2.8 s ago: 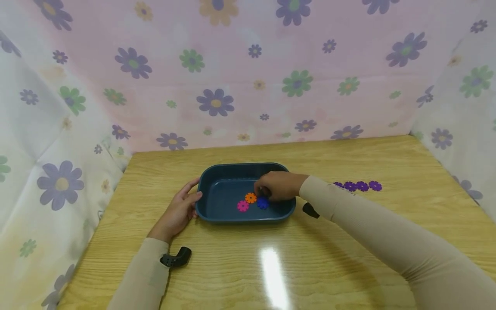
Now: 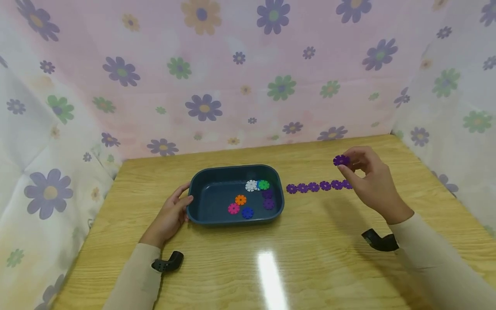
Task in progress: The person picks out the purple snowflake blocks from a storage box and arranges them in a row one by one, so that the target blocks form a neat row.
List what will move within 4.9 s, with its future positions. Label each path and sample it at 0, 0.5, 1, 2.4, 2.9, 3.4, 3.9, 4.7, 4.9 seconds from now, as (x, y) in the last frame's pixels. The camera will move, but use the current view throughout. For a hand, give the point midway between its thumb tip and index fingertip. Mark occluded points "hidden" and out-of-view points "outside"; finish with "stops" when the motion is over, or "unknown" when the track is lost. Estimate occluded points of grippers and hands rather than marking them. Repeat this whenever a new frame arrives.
dark purple snowflake block: (341, 161) (362, 164) (372, 173) (373, 182) stops
right hand: (348, 162) (368, 163) (377, 171) (378, 181) (371, 170) (311, 163) (262, 188) (251, 198) (252, 197)

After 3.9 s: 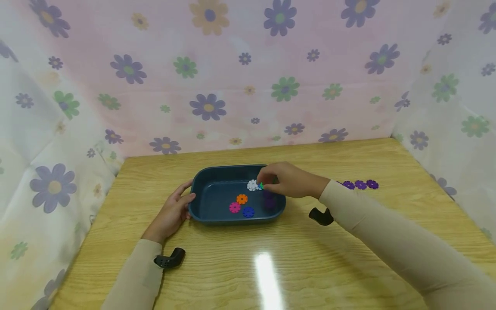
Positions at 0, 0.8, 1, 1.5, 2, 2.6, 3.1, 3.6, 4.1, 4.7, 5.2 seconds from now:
purple snowflake block: (270, 204) hidden hidden hidden (257, 205) (254, 200) (256, 185) (292, 178) (330, 167) (372, 162) (385, 174)
right hand: (265, 187) (253, 198) (254, 196) (259, 205) (259, 208) (257, 206) (262, 187) (299, 182) (336, 168) (379, 160) (392, 171)

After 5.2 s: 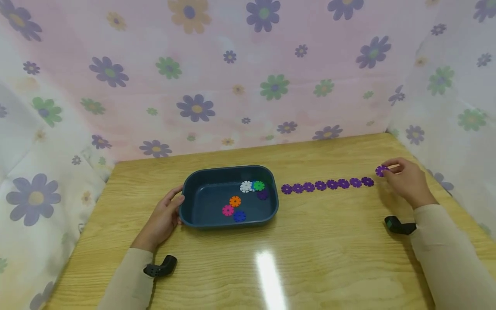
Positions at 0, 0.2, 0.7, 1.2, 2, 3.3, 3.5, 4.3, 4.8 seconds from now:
purple snowflake block: (381, 171) (382, 177) (380, 179) (379, 180) stops
dark purple snowflake block: (263, 195) (263, 195) (263, 195) (263, 195) (263, 195) hidden hidden (249, 200) (247, 201)
right hand: (388, 168) (388, 175) (385, 177) (385, 177) (285, 168) (247, 190) (248, 198) (249, 205) (249, 208)

